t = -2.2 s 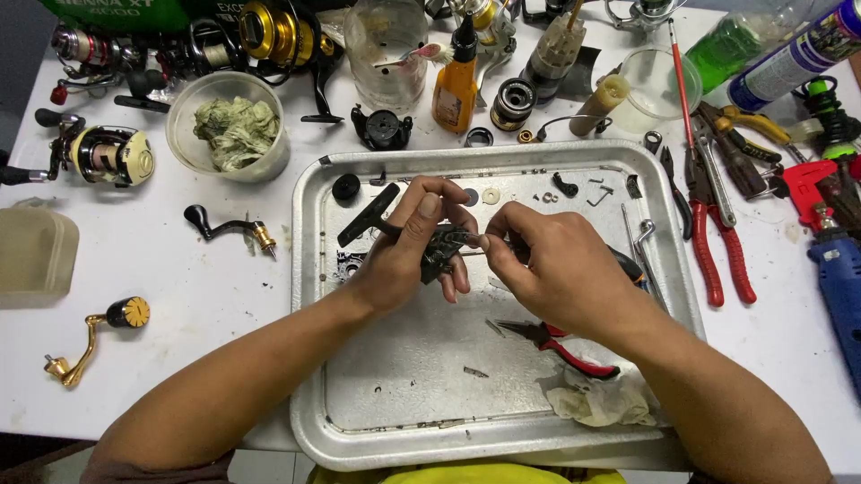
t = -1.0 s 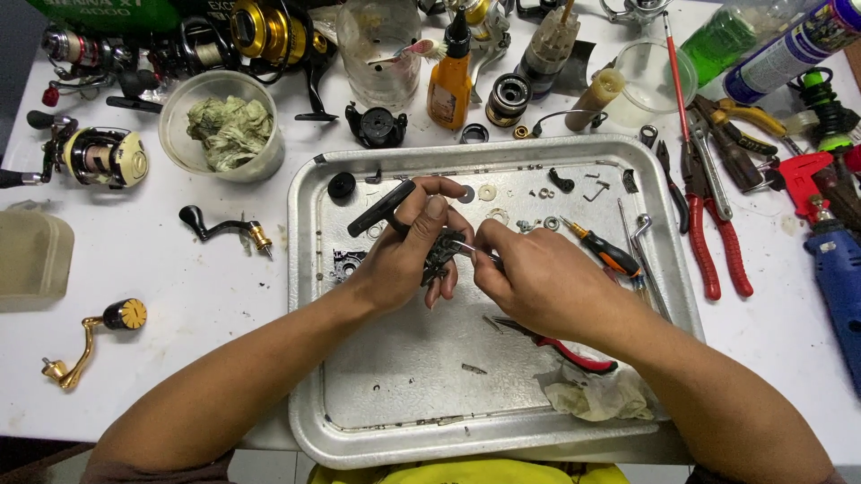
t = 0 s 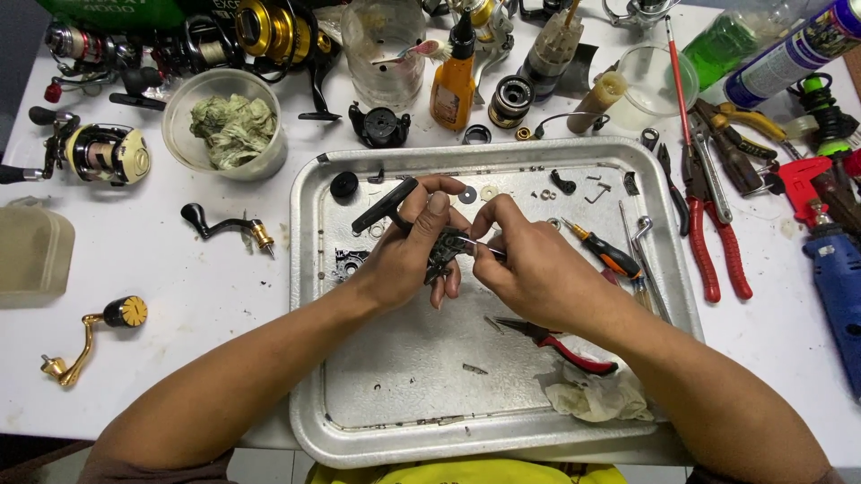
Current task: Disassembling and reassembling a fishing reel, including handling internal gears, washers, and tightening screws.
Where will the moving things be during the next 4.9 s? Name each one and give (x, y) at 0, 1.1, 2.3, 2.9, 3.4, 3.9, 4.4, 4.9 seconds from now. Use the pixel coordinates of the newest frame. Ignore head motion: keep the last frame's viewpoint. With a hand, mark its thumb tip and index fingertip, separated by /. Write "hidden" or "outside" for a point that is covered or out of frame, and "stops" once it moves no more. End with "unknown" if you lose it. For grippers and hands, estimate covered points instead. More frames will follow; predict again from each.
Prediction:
left hand: (444, 191)/(465, 189) (479, 245)/(467, 177) (430, 198)/(458, 175) (431, 204)/(463, 180) (432, 216)/(464, 189) (444, 213)/(471, 196) (441, 215)/(473, 196) (439, 222)/(477, 207)
right hand: (479, 253)/(475, 236) (457, 244)/(460, 242) (454, 248)/(467, 247) (455, 245)/(472, 249) (457, 247)/(471, 256) (453, 254)/(475, 253) stops

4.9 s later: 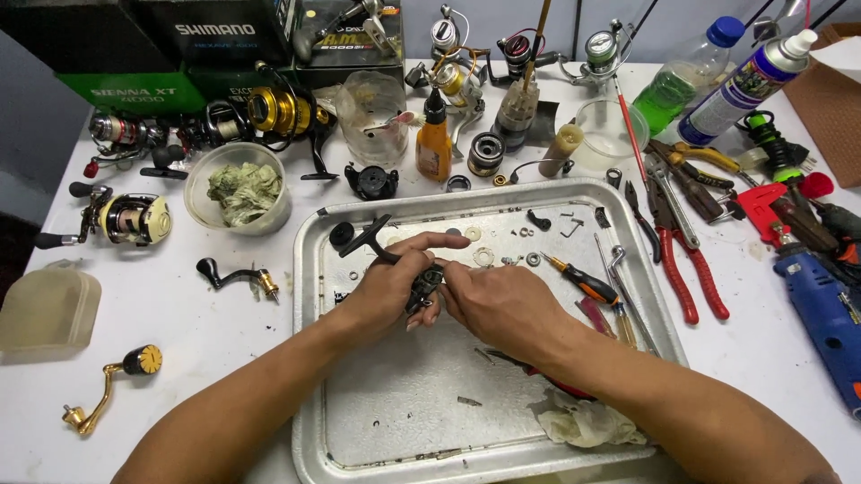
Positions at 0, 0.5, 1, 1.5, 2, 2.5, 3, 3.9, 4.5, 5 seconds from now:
black spinning reel body: (424, 285) (424, 291) (423, 291) (424, 297) (425, 303) (422, 293) (408, 272) (422, 294) (420, 298) (421, 307)
thin metal tweezers: hidden hidden hidden hidden hidden (448, 284) (470, 326) hidden hidden hidden
left hand: (427, 262)/(461, 246) (429, 266)/(461, 239) (428, 269)/(458, 238) (430, 273)/(460, 239) (436, 279)/(467, 244) (429, 269)/(455, 234) (403, 239)/(436, 225) (428, 233)/(465, 257) (435, 229)/(461, 290) (452, 239)/(459, 311)
right hand: (445, 289)/(466, 292) (440, 295)/(465, 292) (439, 295)/(462, 293) (445, 298)/(466, 296) (450, 299)/(465, 296) (454, 292)/(470, 291) (480, 314)/(497, 318) (443, 292)/(443, 294) (434, 315)/(450, 310) (444, 305)/(447, 307)

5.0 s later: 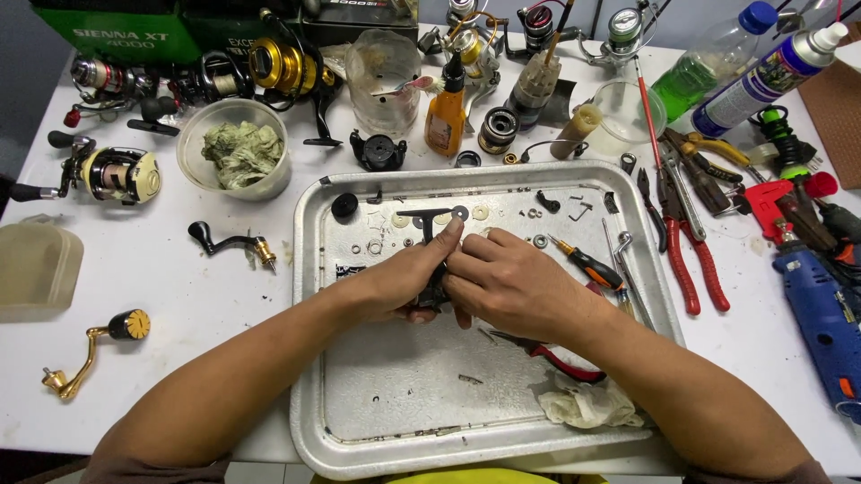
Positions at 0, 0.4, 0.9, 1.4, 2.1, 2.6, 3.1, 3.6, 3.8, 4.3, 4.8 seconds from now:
black spinning reel body: (432, 282) (431, 279) (432, 285) (434, 286) (447, 254) (458, 263) (456, 261) (430, 254) (439, 269) (447, 252) (471, 223)
left hand: (472, 213)/(470, 288) (459, 204)/(467, 275) (468, 211)/(465, 281) (469, 213)/(473, 288) (433, 238)/(452, 182) (498, 323)/(464, 183) (493, 301)/(472, 194) (401, 186)/(467, 186) (412, 199)/(474, 198) (441, 208)/(472, 209) (447, 218)/(454, 203)
right hand: (455, 282)/(458, 284) (450, 280)/(459, 286) (453, 291)/(458, 285) (459, 294)/(461, 290) (465, 236)/(468, 218) (458, 248)/(467, 229) (462, 252)/(469, 236) (478, 229)/(475, 225) (463, 251)/(462, 249) (466, 241)/(468, 237) (482, 216)/(482, 214)

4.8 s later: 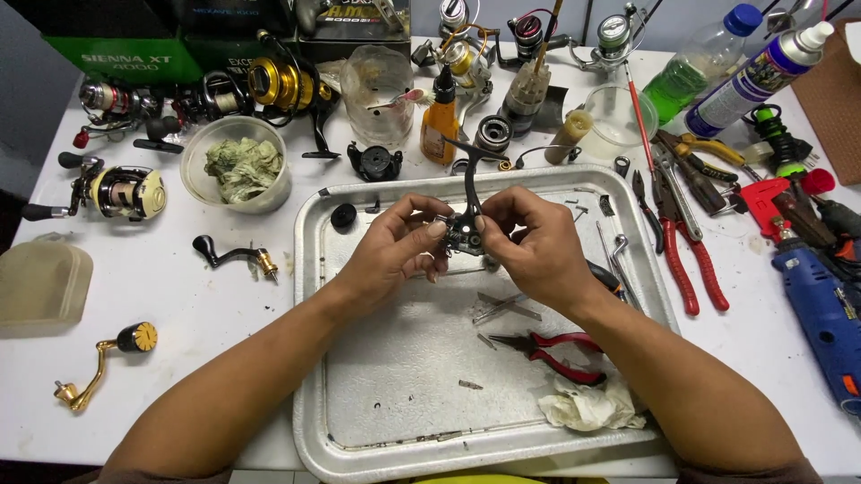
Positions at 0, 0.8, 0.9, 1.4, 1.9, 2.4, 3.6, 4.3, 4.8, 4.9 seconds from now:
black spinning reel body: (464, 231) (456, 241) (455, 244) (452, 256) (441, 238) (441, 253) (440, 239) (451, 260) (458, 269) (457, 267)
orange and black screwdriver: (605, 278) (605, 278) (605, 278) (605, 278) (605, 278) (605, 278) (577, 260) (522, 272) (495, 269) (493, 263)
left hand: (440, 227)/(448, 211) (430, 225)/(440, 211) (427, 229)/(437, 215) (428, 242)/(432, 226) (429, 214)/(456, 206) (413, 231)/(456, 211) (418, 212)/(452, 186) (457, 275)/(474, 231) (450, 248)/(482, 243) (447, 240)/(479, 240)
right hand: (475, 224)/(475, 223) (476, 231)/(464, 223) (475, 237)/(461, 226) (469, 248)/(459, 242) (449, 259)/(432, 244) (441, 277)/(447, 263) (580, 277)/(595, 259) (515, 285)/(510, 258) (480, 294)/(479, 260) (477, 284)/(483, 257)

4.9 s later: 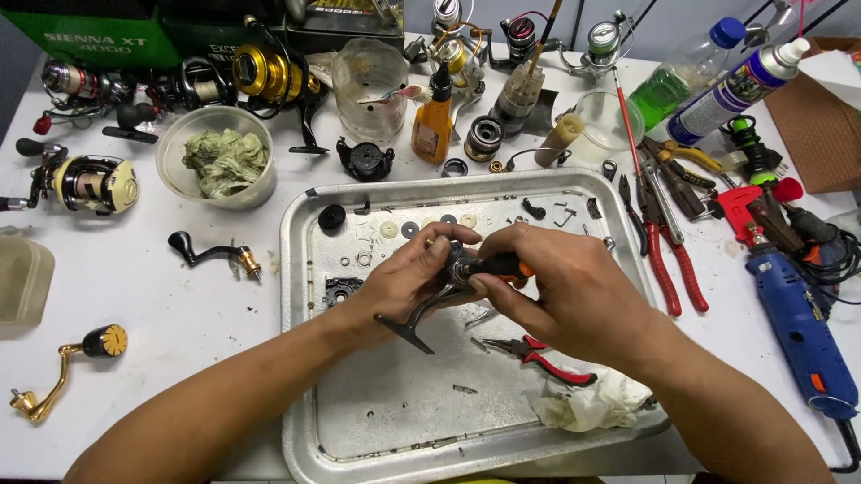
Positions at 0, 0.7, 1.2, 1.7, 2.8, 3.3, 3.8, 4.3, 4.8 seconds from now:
black spinning reel body: (453, 269) (449, 258) (445, 251) (445, 247) (424, 223) (433, 237) (442, 256) (488, 249) (440, 250)
orange and black screwdriver: (500, 266) (572, 259) (544, 299) stops
left hand: (445, 241)/(475, 241) (431, 219)/(467, 235) (418, 208)/(460, 216) (417, 211)/(464, 214) (396, 181)/(440, 194) (413, 193)/(453, 208) (436, 215)/(456, 230) (451, 224)/(471, 245) (427, 215)/(459, 218)
right hand: (477, 286)/(483, 259) (536, 261)/(547, 248) (484, 281)/(489, 257) (452, 279)/(454, 267) (543, 268)/(544, 257) (547, 267)/(548, 255) (398, 338)/(408, 285) (547, 195)/(534, 196) (516, 241)/(496, 235)

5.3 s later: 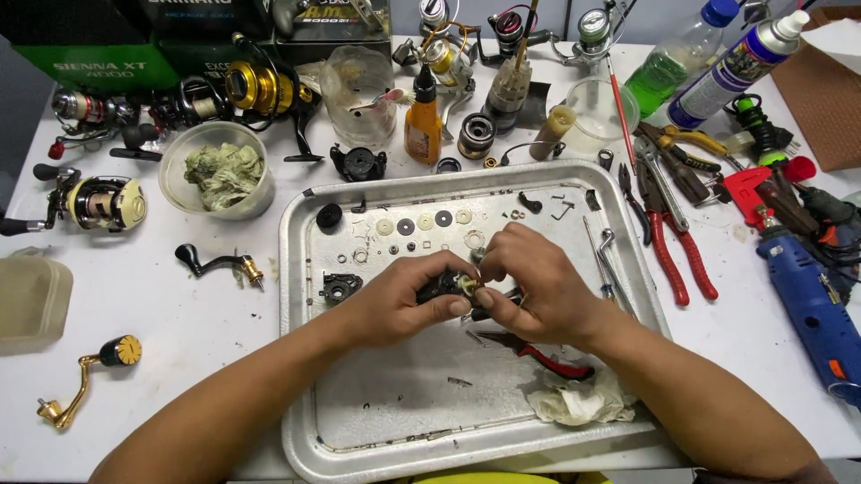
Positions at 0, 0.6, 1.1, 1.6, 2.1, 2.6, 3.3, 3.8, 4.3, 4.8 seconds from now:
black spinning reel body: (452, 286) (449, 299) (453, 311) (452, 299) (456, 300) (456, 309) (457, 291) (455, 279) stops
left hand: (468, 303)/(483, 281) (476, 315)/(476, 293) (473, 328)/(475, 307) (475, 317)/(480, 290) (475, 316)/(470, 285) (477, 327)/(474, 302) (480, 303)/(484, 274) (476, 312)/(469, 261) (482, 320)/(474, 266) (481, 317)/(472, 281)
right hand: (477, 295)/(477, 284) (475, 296)/(478, 302) (480, 309)/(486, 316) (475, 296)/(482, 301) (476, 290)/(489, 310) (476, 300)/(495, 322) (484, 278)/(489, 302) (482, 270)/(480, 263) (475, 280)/(467, 265) (470, 273)/(463, 259)

